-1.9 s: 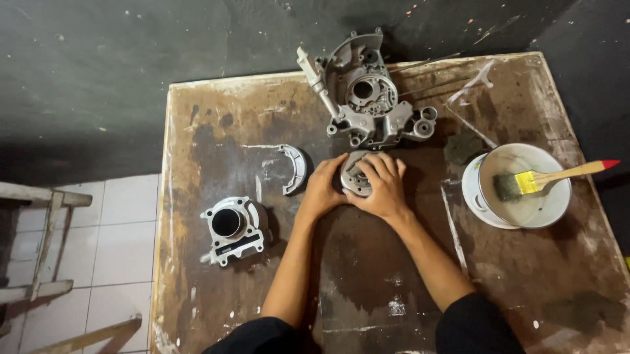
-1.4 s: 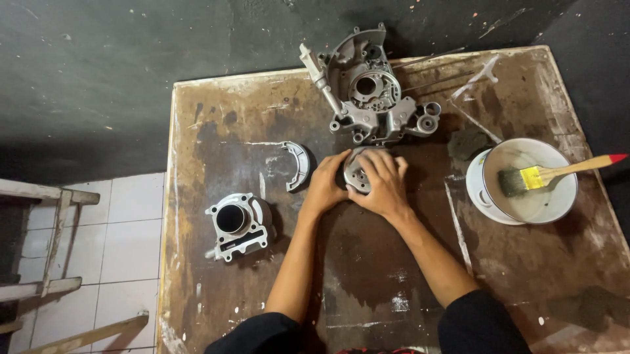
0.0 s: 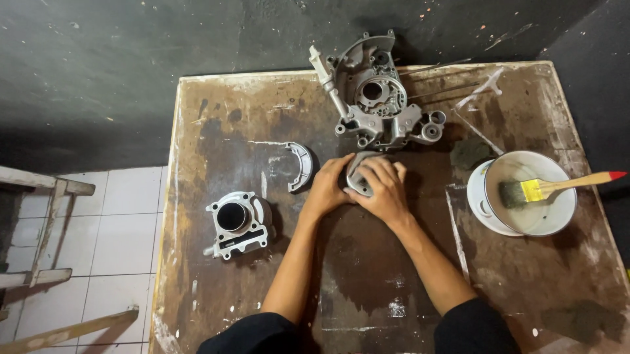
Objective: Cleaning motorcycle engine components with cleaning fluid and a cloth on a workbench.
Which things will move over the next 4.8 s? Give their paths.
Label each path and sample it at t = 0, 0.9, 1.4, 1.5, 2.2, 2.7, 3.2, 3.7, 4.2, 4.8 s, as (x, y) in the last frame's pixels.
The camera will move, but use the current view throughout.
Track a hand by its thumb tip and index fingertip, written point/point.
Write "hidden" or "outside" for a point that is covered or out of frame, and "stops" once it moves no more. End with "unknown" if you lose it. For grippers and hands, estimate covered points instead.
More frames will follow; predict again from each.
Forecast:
right hand: (350, 191)/(359, 168) (351, 188)/(359, 168) (353, 188)/(361, 167) (351, 188)/(358, 168) (351, 188)/(361, 167) (350, 192)/(357, 173) (349, 186)/(357, 168) (357, 182)/(359, 169) (361, 184)/(365, 166) (358, 180)/(362, 165)

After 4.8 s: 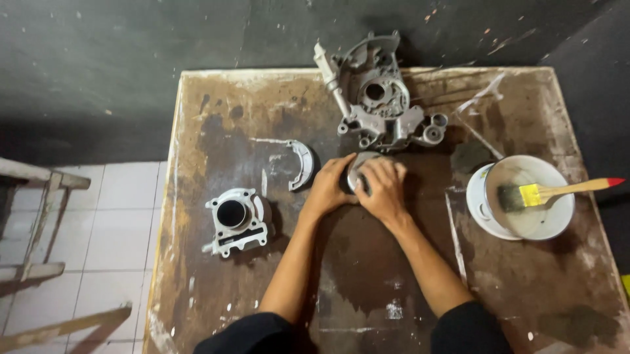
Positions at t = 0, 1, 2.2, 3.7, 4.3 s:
left hand: (357, 198)/(354, 153) (360, 198)/(354, 157) (360, 193)/(357, 155) (371, 199)/(351, 153) (365, 203)/(348, 152)

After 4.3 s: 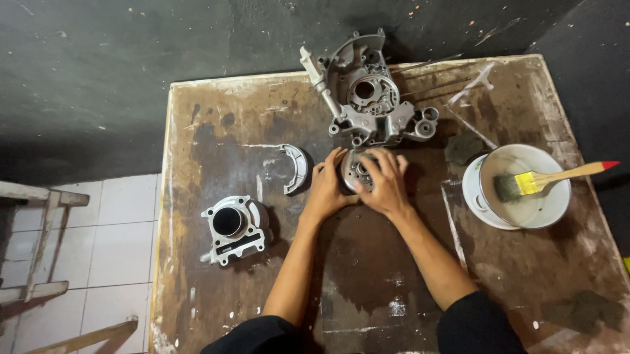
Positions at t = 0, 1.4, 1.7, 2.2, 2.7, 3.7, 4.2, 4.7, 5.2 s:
round metal flywheel rotor: (362, 171) (368, 168) (367, 169) (364, 171) (365, 170) (367, 177) stops
small grey abrasive cloth: (372, 157) (364, 161) (363, 160) (359, 162) (373, 156) (387, 183) (388, 182) (392, 178) (386, 185)
left hand: (360, 197)/(338, 147) (352, 186)/(346, 146) (352, 188)/(346, 148) (358, 192)/(342, 152) (361, 198)/(344, 151) (374, 205)/(350, 158) (380, 212)/(350, 162) (376, 213)/(354, 162) (373, 206)/(351, 162)
right hand: (352, 181)/(357, 161) (352, 183)/(353, 169) (351, 188)/(353, 172) (354, 184)/(357, 169) (357, 175)/(363, 161) (376, 219)/(374, 196) (377, 215)/(380, 194) (364, 208)/(380, 179) (360, 208)/(379, 179)

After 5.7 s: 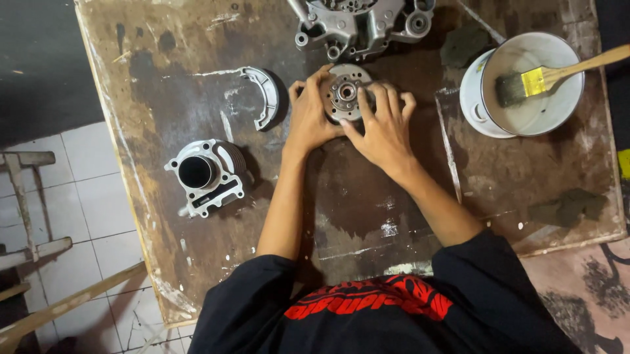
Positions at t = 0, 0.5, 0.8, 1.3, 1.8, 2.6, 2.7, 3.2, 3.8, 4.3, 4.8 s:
small grey abrasive cloth: (372, 96) (371, 96) (368, 107) (383, 113) (530, 58) (510, 76) (523, 61) (381, 71) (363, 98) (365, 95) (344, 115)
right hand: (343, 126)/(361, 92) (347, 123)/(364, 94) (346, 126)/(360, 105) (379, 129)/(371, 114) (542, 72)/(564, 58) (503, 88)/(511, 71) (533, 66)/(546, 69) (386, 83)/(388, 58) (351, 127)/(360, 107) (348, 122)/(361, 88) (329, 145)/(337, 112)

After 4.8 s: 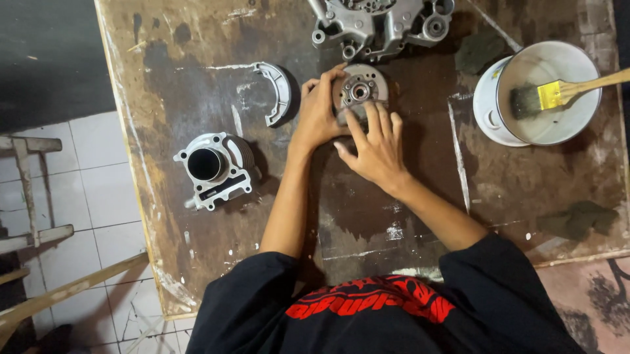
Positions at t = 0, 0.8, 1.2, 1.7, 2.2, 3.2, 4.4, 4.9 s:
small grey abrasive cloth: (356, 115) (364, 112) (362, 111) (378, 80) (376, 104) (383, 72) (376, 65) (374, 65)
left hand: (359, 122)/(342, 70) (360, 126)/(341, 66) (359, 126)/(339, 64) (360, 124)/(337, 65) (363, 125)/(336, 58) (357, 124)/(339, 57) stops
right hand: (340, 144)/(350, 112) (357, 136)/(359, 105) (354, 144)/(370, 106) (354, 127)/(378, 66) (360, 122)/(373, 91) (357, 116)/(373, 75) (364, 112)/(373, 78) (363, 120)/(372, 87)

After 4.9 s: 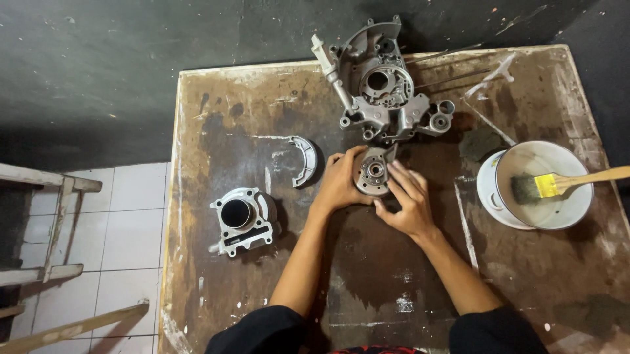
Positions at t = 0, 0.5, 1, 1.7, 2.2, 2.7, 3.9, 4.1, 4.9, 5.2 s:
right hand: (379, 199)/(388, 173) (376, 198)/(389, 175) (376, 193)/(388, 166) (381, 192)/(390, 174) (377, 192)/(389, 173) (381, 194)/(389, 176) (387, 187)/(390, 182) (387, 186)/(390, 178) (384, 186)/(393, 165) (382, 189)/(389, 169)

